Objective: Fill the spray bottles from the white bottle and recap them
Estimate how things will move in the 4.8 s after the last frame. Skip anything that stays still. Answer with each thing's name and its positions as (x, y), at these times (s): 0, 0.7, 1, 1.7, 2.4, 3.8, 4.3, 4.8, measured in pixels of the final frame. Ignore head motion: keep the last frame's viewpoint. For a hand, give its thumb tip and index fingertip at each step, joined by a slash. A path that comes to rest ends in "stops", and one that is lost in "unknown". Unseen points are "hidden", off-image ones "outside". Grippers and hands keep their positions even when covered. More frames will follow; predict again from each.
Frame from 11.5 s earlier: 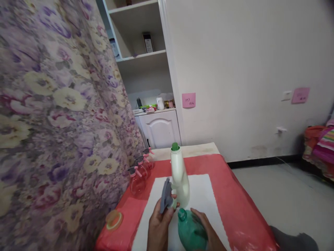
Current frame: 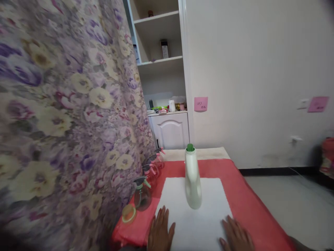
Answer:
left hand: (171, 225)/(167, 211) (175, 210)/(169, 199) (175, 210)/(168, 199) (174, 207)/(168, 197) stops
right hand: (221, 239)/(222, 223) (212, 222)/(215, 207) (211, 221)/(217, 206) (214, 217)/(217, 204) (217, 219)/(219, 207) (217, 220)/(219, 209) (208, 224)/(211, 208) (217, 228)/(219, 212)

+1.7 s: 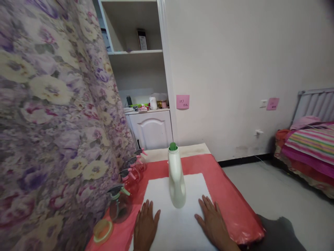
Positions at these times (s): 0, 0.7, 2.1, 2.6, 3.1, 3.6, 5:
left hand: (157, 212)/(151, 203) (157, 212)/(151, 203) (155, 214)/(152, 204) (155, 213)/(151, 203) (155, 213)/(151, 203) (155, 213)/(152, 204) (165, 240)/(164, 221)
right hand: (197, 215)/(200, 200) (200, 215)/(202, 203) (200, 216)/(202, 205) (193, 222)/(195, 205) (201, 224)/(202, 207) (200, 232)/(201, 214) unknown

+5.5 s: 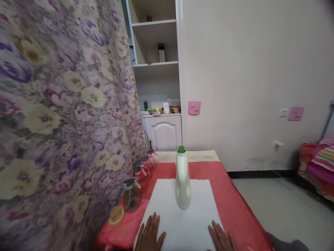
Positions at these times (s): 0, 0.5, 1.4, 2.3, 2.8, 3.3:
left hand: (160, 234)/(159, 219) (169, 247)/(169, 225) outside/(173, 228) outside/(176, 227) (151, 249)/(159, 223) outside/(157, 223)

